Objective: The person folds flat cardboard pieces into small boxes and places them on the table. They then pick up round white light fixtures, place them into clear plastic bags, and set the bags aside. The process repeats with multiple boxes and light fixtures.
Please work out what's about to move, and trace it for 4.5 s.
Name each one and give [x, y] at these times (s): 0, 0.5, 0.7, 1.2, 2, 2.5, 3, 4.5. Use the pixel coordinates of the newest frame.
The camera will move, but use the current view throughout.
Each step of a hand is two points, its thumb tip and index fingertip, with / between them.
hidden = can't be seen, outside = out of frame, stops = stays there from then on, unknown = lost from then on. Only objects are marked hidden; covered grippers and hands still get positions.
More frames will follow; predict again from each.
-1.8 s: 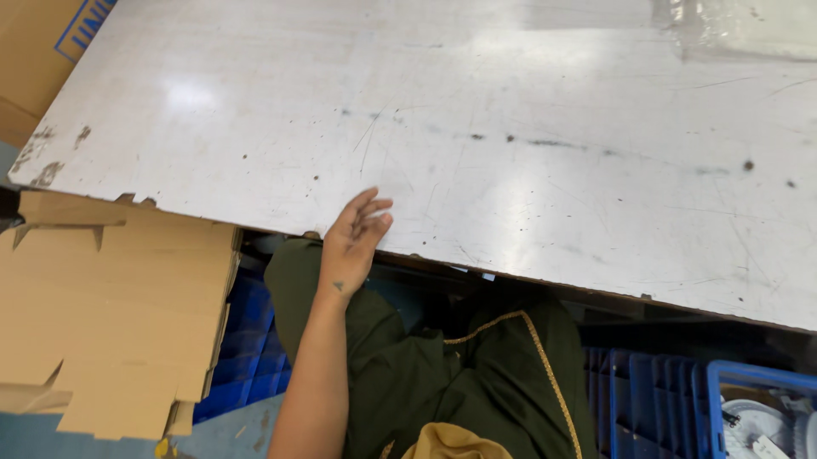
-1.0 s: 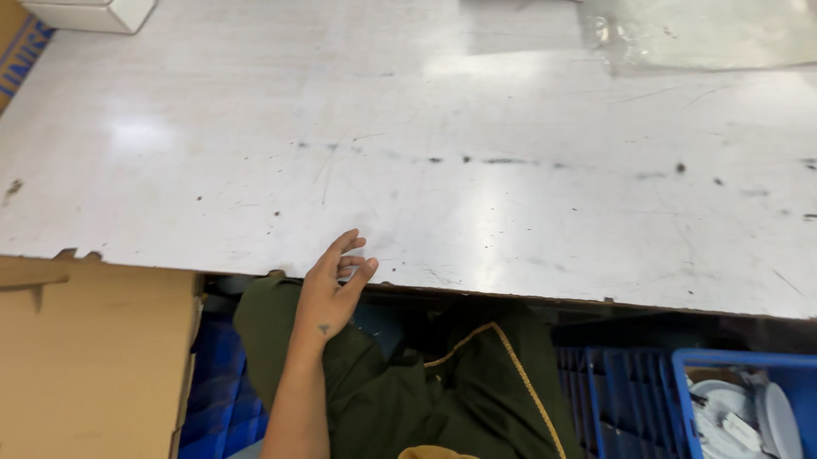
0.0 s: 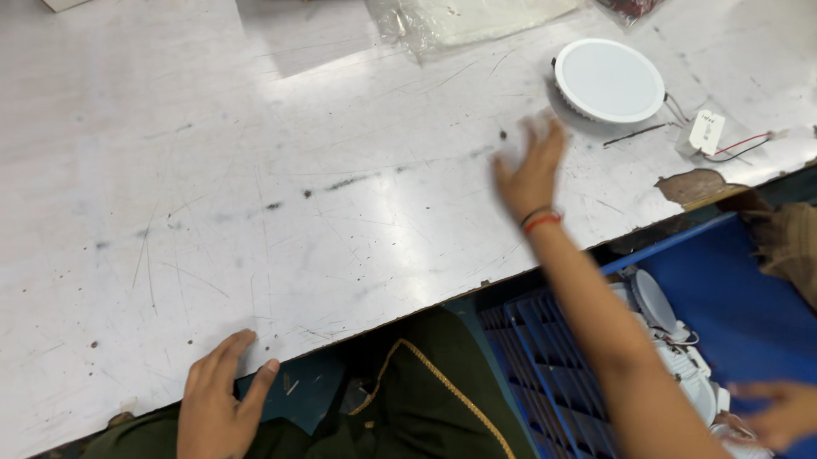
round white light fixture: [609, 82] [594, 77] [565, 95] [573, 95] [573, 95] [573, 95] [573, 95] [571, 86]
clear plastic bag: hidden hidden hidden hidden [361, 54] [329, 183] [326, 199] [319, 203]
clear plastic bag: hidden hidden hidden hidden [312, 40] [282, 200] [145, 317] [88, 327]
left hand: [273, 362]/[248, 334] [288, 355]/[264, 327] [302, 353]/[281, 321] [335, 259]/[321, 229] [352, 112]/[328, 104] [275, 200]/[259, 200] [341, 245]/[330, 227] [323, 234]/[318, 214]
right hand: [497, 157]/[527, 123] [595, 129]/[603, 104] [535, 139]/[540, 140] [406, 67]/[400, 46] [367, 123]/[369, 120] [394, 154]/[424, 130] [396, 195]/[402, 194] [559, 128]/[585, 101]

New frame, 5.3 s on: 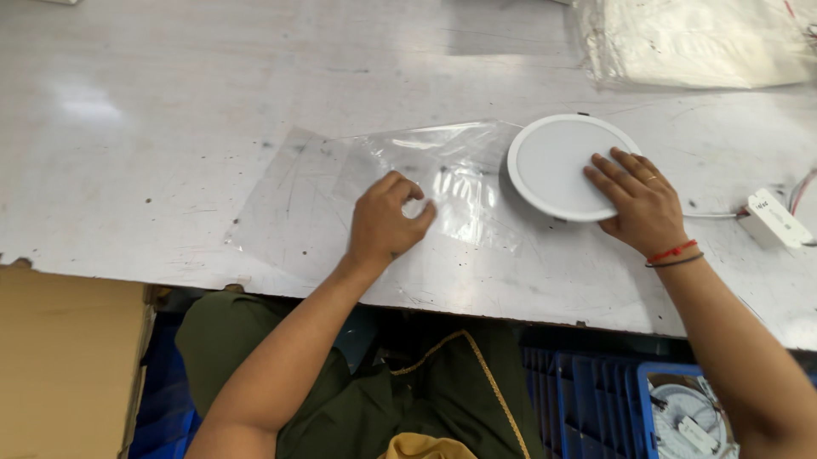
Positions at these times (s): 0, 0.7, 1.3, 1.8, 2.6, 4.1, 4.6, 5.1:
round white light fixture: [574, 167] [485, 242] [433, 202] [417, 37] outside hidden hidden hidden
clear plastic bag: [434, 185] [435, 178] [436, 183] [435, 45] outside hidden hidden hidden
clear plastic bag: [313, 210] [313, 210] [313, 210] [312, 177] [324, 72] [326, 212] [329, 186] [329, 187]
left hand: [424, 205]/[416, 200] [441, 182]/[439, 155] [506, 195]/[530, 158] [444, 226]/[438, 169] [448, 246]/[439, 191] [444, 234]/[428, 177] [433, 184]/[423, 153] [438, 183]/[431, 181]
right hand: [594, 212]/[588, 167] [508, 254]/[516, 243] [487, 224]/[486, 206] [429, 59]/[449, 31] [335, 141]/[356, 85] [450, 169]/[439, 166] [438, 188]/[425, 183] [433, 201]/[448, 207]

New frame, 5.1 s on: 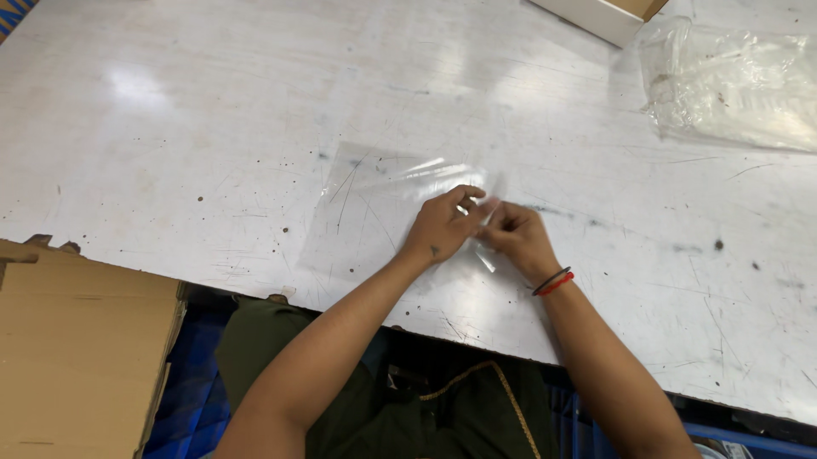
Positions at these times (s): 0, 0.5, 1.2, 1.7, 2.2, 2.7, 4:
clear plastic bag: [396, 214] [382, 218] [523, 270] [498, 236] [487, 212] [448, 204] [430, 193]
left hand: [488, 214]/[477, 209] [443, 204]/[446, 178] [559, 374]/[576, 336] [537, 328]/[566, 299] [479, 239]/[506, 209] [486, 250]/[507, 223] [462, 262]/[479, 245]
right hand: [477, 230]/[491, 237] [481, 225]/[493, 202] [552, 234]/[516, 204] [525, 173]/[491, 152] [478, 244]/[480, 218] [457, 267]/[465, 219] [575, 277]/[599, 263]

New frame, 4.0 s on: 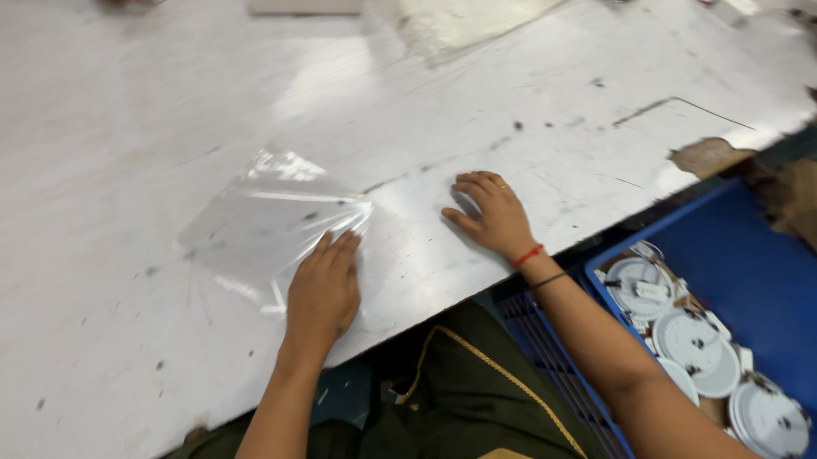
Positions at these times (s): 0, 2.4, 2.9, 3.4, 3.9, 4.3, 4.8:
clear plastic bag: [278, 229] hidden [446, 116] [484, 114] stops
flat cardboard box blank: hidden outside outside outside [273, 179] [259, 163] [148, 288]
left hand: [352, 264]/[357, 240] outside outside outside [216, 293]/[183, 284] [229, 268]/[196, 266] [374, 279]/[324, 228]

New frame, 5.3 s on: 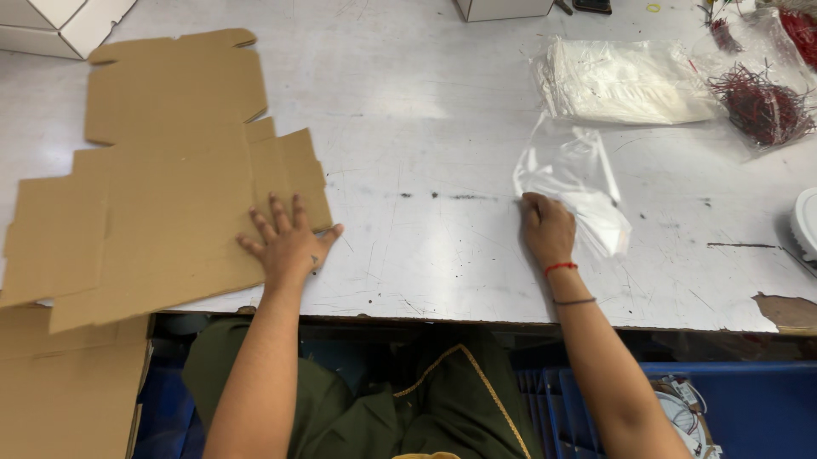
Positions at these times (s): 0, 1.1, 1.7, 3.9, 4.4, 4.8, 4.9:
clear plastic bag: [574, 185] [414, 220] [440, 217] [388, 197] [386, 198] [392, 190] [389, 190]
left hand: [338, 228]/[293, 197] [446, 261]/[428, 207] [450, 271]/[429, 257] [432, 245]/[436, 219] [428, 246]/[436, 211] [434, 217]/[445, 190] [432, 215]/[445, 190]
right hand: [529, 206]/[526, 201] [430, 237]/[446, 245] [473, 228]/[494, 237] unknown

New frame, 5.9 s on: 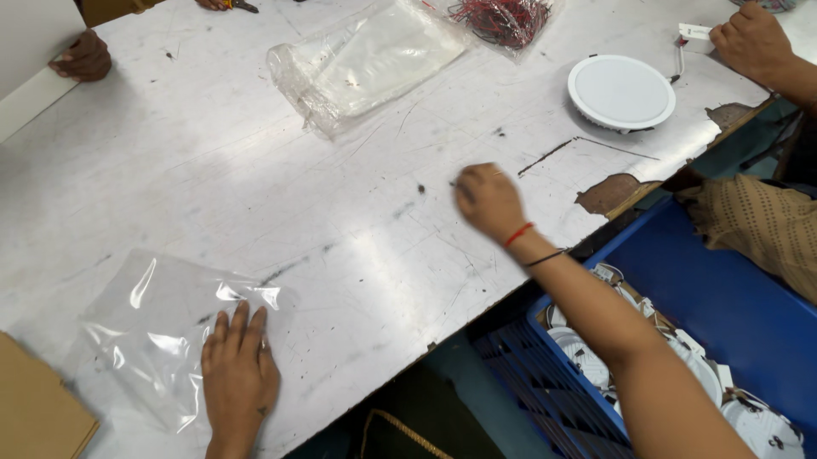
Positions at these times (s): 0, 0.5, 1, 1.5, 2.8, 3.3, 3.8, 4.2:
clear plastic bag: [179, 338] [174, 330] [238, 320] [267, 284] [229, 309] [225, 309] [196, 309] [188, 314]
left hand: [263, 341]/[259, 310] [251, 340]/[234, 306] [306, 338]/[297, 299] [341, 355]/[335, 313] [321, 380]/[325, 335] [243, 314]/[227, 278] [227, 314]/[212, 281] [213, 339]/[204, 307]
right hand: [460, 188]/[462, 185] [286, 342]/[273, 297] [304, 315]/[278, 305] [246, 248]/[222, 270] [242, 323]/[204, 304] [218, 306]/[164, 320] [191, 302]/[136, 330] [193, 326]/[160, 353]

